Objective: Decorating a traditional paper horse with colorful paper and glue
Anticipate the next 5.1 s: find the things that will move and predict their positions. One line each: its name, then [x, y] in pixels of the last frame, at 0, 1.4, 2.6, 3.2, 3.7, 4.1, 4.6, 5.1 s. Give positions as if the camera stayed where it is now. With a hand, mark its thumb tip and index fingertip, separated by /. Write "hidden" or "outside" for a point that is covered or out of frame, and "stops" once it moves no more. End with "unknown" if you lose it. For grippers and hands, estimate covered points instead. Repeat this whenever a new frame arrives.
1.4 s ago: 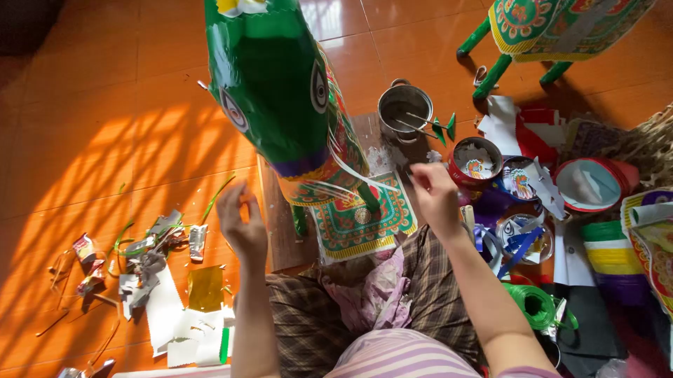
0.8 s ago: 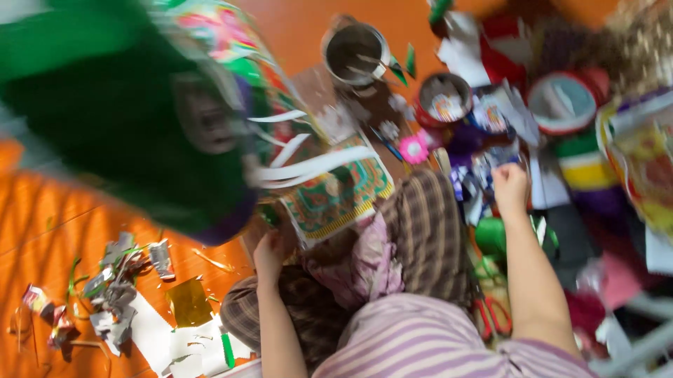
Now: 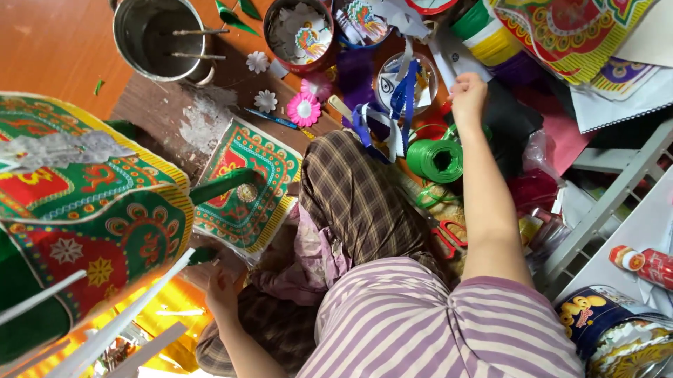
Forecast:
white feathered paper cutout: hidden hidden hidden hidden [232, 231] [254, 201] [280, 165] [377, 56]
left hand: [227, 277]/[220, 270] [215, 328]/[206, 325] [228, 268]/[218, 261] [231, 275]/[219, 268] [221, 283]/[220, 276] [219, 264]/[219, 254] [220, 273]/[196, 260] [234, 270]/[236, 264]
right hand: [456, 87]/[455, 79] [290, 149]/[304, 148] [218, 275]/[227, 274] [235, 253]/[218, 241] [238, 228]/[226, 212] [229, 262]/[225, 259] [293, 167]/[286, 155] [382, 64]/[394, 37]

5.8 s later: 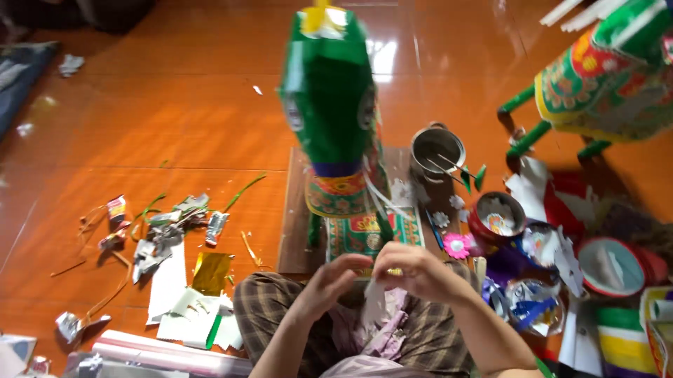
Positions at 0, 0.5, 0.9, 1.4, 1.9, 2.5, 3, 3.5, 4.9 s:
white feathered paper cutout: [374, 298] [362, 190] [348, 120] [349, 120] [342, 120] [339, 113] [338, 113] [332, 124] [330, 107]
left hand: [354, 275]/[367, 263] [362, 232]/[341, 190] [346, 148]/[284, 93] [352, 142]/[301, 89] [345, 144]/[293, 90] [345, 145]/[289, 87] [333, 137]/[323, 104] [316, 146]/[322, 108] [307, 184]/[309, 153]
right hand: [378, 285]/[376, 282] [365, 148]/[372, 145] [336, 77]/[352, 76] [338, 78]/[359, 70] [333, 72]/[349, 42] [337, 48]/[351, 36] [353, 142]/[356, 103] [336, 142]/[333, 85] [377, 169]/[387, 168]

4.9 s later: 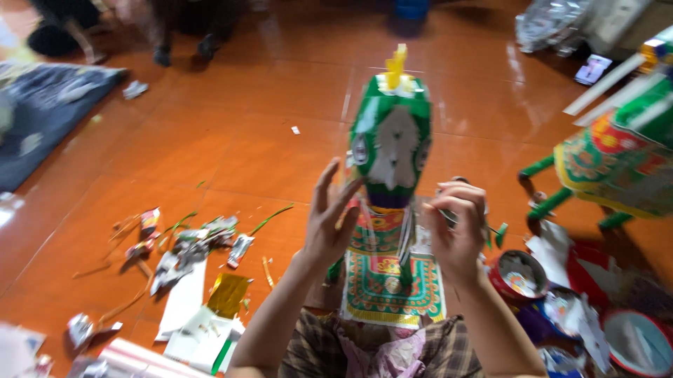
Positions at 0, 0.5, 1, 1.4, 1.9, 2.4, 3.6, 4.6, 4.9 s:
left hand: [357, 208]/[363, 182] [365, 208]/[366, 183] [365, 211]/[370, 187] [358, 211]/[367, 194] [290, 156]/[275, 123] [204, 173]/[186, 146] [201, 159]/[203, 159] [213, 160]/[203, 147] [224, 175]/[211, 158]
right hand: [423, 202]/[430, 203] [434, 206]/[443, 214] [431, 206]/[432, 213] [429, 204]/[434, 202] [438, 208]/[445, 209] [444, 215]/[441, 216] [437, 217]/[435, 215] [435, 220]/[432, 218] [436, 227]/[429, 228]

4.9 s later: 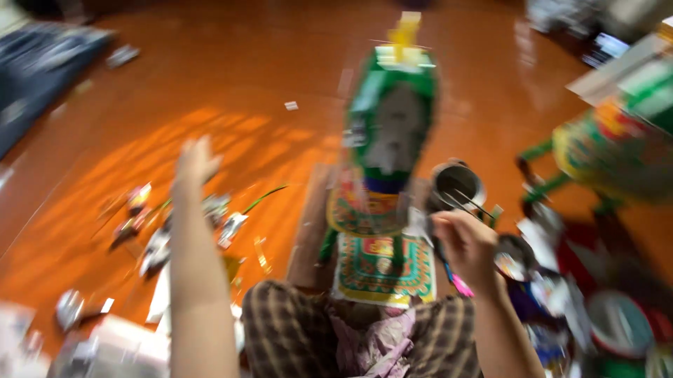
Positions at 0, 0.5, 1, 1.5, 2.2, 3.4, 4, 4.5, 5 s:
left hand: [219, 159]/[205, 140] [200, 177]/[185, 157] [181, 160]/[156, 136] [182, 143]/[144, 109] [191, 116]/[153, 78] [174, 103]/[150, 51] [173, 91]/[148, 34] [163, 92]/[145, 34] [171, 109]/[165, 66]
right hand: [439, 221]/[432, 221] [430, 260]/[431, 260] [425, 280]/[423, 272] [430, 273]/[429, 268] [432, 269]/[431, 266] [440, 275]/[437, 268] [437, 274]/[432, 265] stops

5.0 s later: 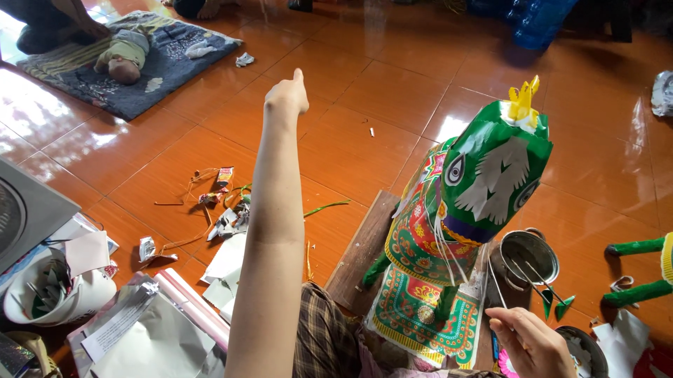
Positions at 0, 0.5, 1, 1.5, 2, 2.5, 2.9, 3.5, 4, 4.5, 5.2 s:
left hand: [289, 105]/[295, 71] [425, 197]/[428, 170] [440, 190]/[458, 173] [446, 189]/[469, 162] [435, 204]/[457, 175] [351, 175]/[348, 135] [282, 141]/[269, 106] [346, 172]/[349, 153] [418, 216]/[435, 190] [425, 240]/[441, 218] [422, 241]/[430, 222]
right hand: [494, 328]/[493, 317] [500, 281]/[500, 276] [532, 201]/[538, 193] [531, 197]/[538, 182] [531, 204]/[538, 187] [543, 258]/[541, 249] [546, 317]/[540, 305] [503, 312]/[499, 310] [513, 248]/[520, 223] [497, 257]/[498, 238] [488, 258]/[491, 241]

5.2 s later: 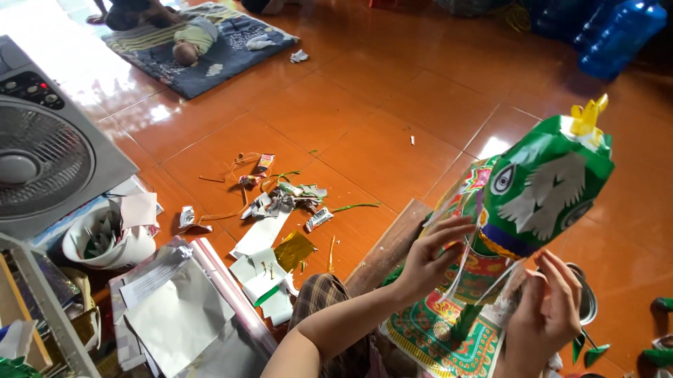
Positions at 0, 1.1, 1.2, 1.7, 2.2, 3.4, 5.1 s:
left hand: [464, 247]/[476, 229] [379, 275]/[382, 269] [377, 275]/[381, 269] [379, 272]/[379, 259] [371, 266]/[370, 256] [378, 321]/[374, 311] [376, 323]/[379, 309]
right hand: [534, 275]/[540, 258] [393, 326]/[390, 319] [388, 331]/[386, 322] [395, 338]/[393, 329] [407, 346]/[406, 335] [498, 330]/[495, 330] unknown

